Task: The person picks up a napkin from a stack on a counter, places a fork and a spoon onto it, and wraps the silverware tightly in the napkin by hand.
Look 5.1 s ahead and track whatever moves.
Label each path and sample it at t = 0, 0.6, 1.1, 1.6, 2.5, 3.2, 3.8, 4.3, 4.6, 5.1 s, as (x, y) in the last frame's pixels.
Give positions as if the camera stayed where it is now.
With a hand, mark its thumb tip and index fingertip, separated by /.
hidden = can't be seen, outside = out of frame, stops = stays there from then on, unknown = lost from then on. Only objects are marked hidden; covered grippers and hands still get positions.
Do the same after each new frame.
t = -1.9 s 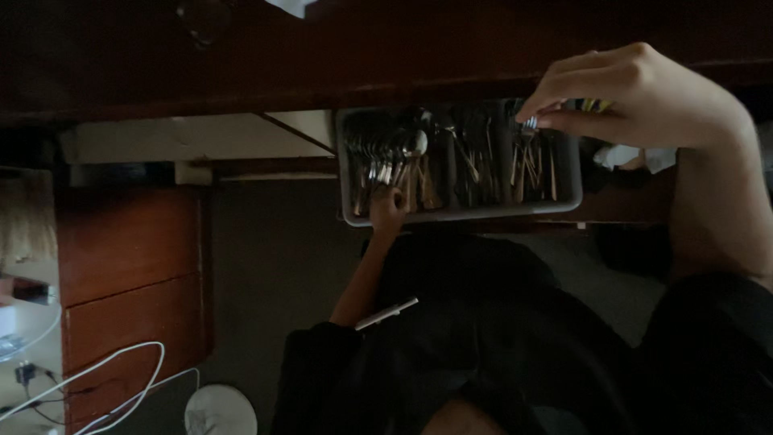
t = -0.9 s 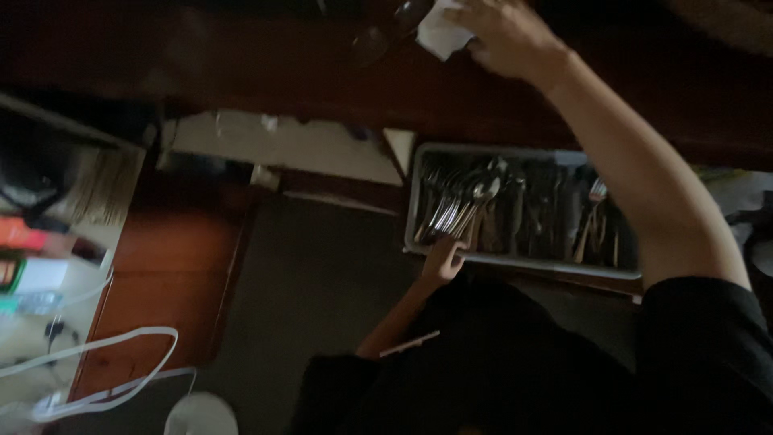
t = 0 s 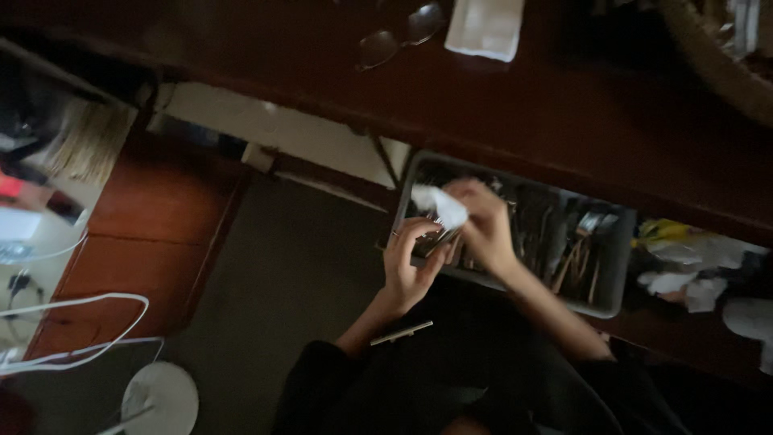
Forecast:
creased white paper napkin: (440, 205) (449, 223) (450, 235) (447, 231) (462, 243) (484, 227) (490, 232) (477, 210) (478, 218) (499, 247)
left hand: (443, 239)/(435, 228) (447, 242)/(442, 230) (451, 253)/(447, 244) (437, 240)/(439, 232) (454, 259)/(452, 249) (433, 246)/(442, 254) (444, 249)/(445, 255) (440, 246)/(442, 254) (431, 238)/(436, 246) (448, 258)/(449, 263)
right hand: (445, 213)/(438, 205) (461, 248)/(451, 229) (454, 257)/(456, 233) (473, 248)/(465, 237) (480, 251)/(479, 241) (488, 263)/(457, 250) (491, 267)/(479, 241) (472, 283)/(482, 272) (474, 287)/(482, 284) (498, 282)/(498, 275)

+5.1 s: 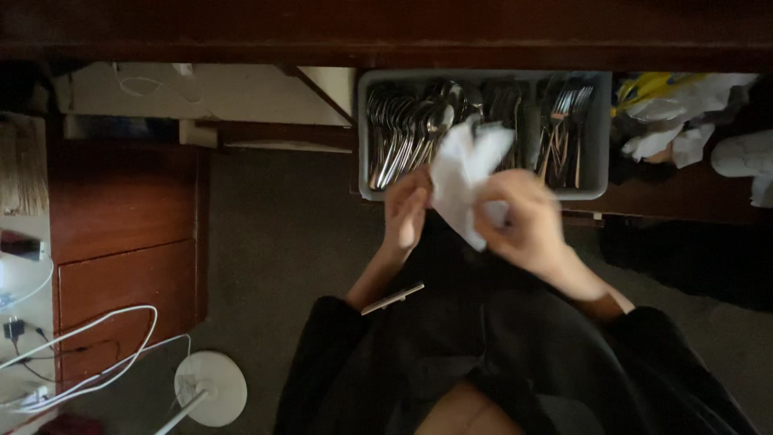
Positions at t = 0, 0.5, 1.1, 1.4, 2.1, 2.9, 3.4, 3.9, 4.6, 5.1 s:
creased white paper napkin: (465, 175) (463, 178) (471, 182) (468, 181) (475, 182) (521, 6) outside outside (522, 13) (525, 3)
left hand: (422, 198)/(426, 203) (436, 189)/(424, 162) (451, 200)/(453, 188) (459, 207)/(455, 191) (436, 202)/(433, 206) outside outside outside outside outside
right hand: (480, 209)/(478, 202) (461, 201)/(472, 181) (465, 201)/(465, 194) (466, 203)/(464, 196) (525, 164)/(503, 157) outside (526, 49)/(533, 30) (515, 65)/(520, 59) (569, 2)/outside outside

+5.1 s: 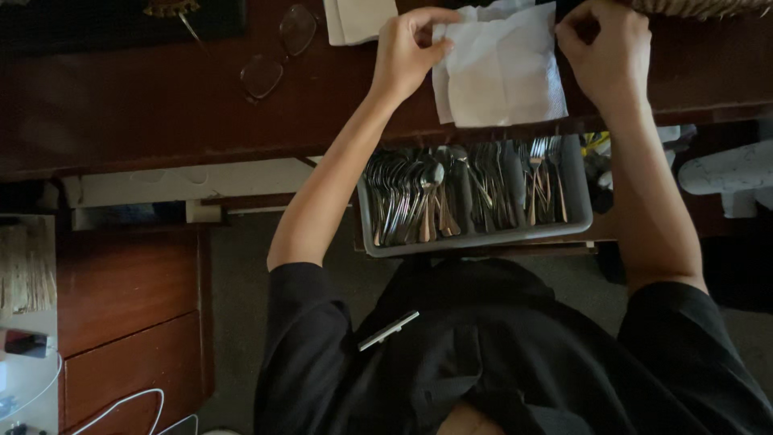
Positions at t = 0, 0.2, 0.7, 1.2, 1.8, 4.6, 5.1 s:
creased white paper napkin: (499, 65) (499, 69) (499, 70) (501, 71) (482, 70) (473, 70) (473, 70)
left hand: (454, 43)/(457, 18) (454, 46)/(456, 19) (453, 45)/(455, 20) (442, 48)/(460, 46) (450, 54)/(463, 28) (446, 60)/(461, 33) (445, 54)/(460, 31)
right hand: (569, 37)/(571, 30) (571, 32)/(574, 27) (565, 29)/(567, 29) (548, 28)/(553, 24) (481, 85)/(477, 36) unknown

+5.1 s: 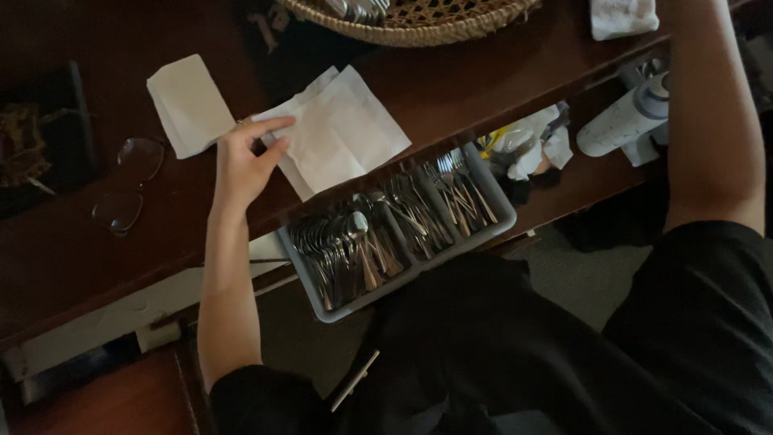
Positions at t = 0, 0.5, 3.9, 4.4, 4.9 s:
left hand: (287, 143)/(290, 121) (291, 142)/(293, 119) (298, 171)/(277, 128) stops

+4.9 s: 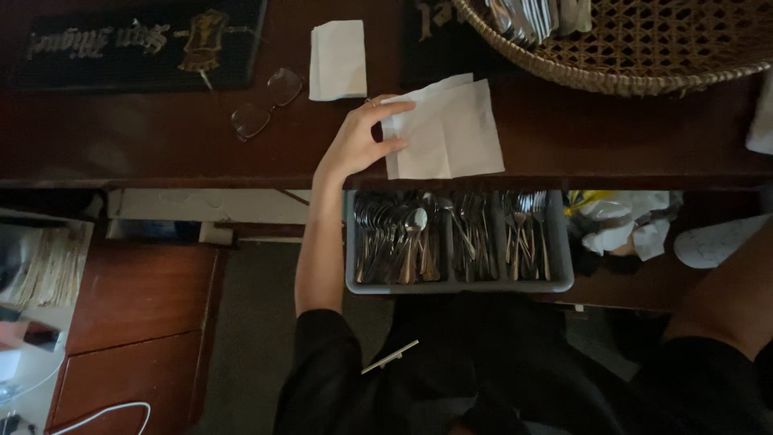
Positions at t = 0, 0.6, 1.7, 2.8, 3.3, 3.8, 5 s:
flat white paper napkin: hidden hidden hidden (469, 134) (446, 130) (442, 130) (449, 134)
left hand: (407, 145)/(413, 104) (405, 147)/(413, 104) (400, 144)/(412, 98) (390, 162)/(396, 96) (389, 164)/(389, 91) (392, 166)/(383, 86) (403, 141)/(377, 79)
right hand: (756, 44)/(749, 40) outside unknown

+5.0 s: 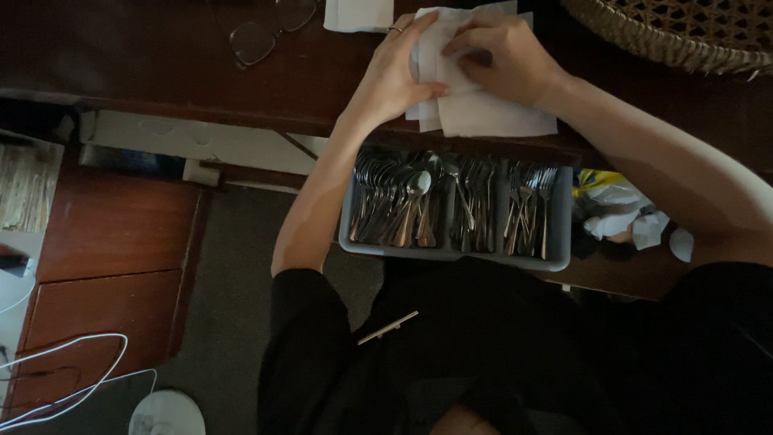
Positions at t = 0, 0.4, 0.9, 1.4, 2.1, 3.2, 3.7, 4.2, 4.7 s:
flat white paper napkin: (493, 94) (489, 69) (490, 79) (489, 89) stops
metal spoon: (414, 203) (414, 203) (414, 203) (414, 203) (409, 194) (483, 192) (476, 195) stops
left hand: (445, 93)/(430, 15) (446, 96)/(439, 16) (446, 89)/(434, 6) (447, 97)/(452, 93) (440, 106)/(441, 88) (451, 102)/(458, 82) (453, 108)/(456, 86) stops
right hand: (464, 64)/(451, 52) (488, 106)/(465, 92) (473, 150)/(450, 100) (458, 189)/(450, 156) (399, 197)/(416, 208) (485, 189)/(486, 186) (496, 193)/(503, 195) (493, 173)/(501, 172) (493, 179)/(496, 181)

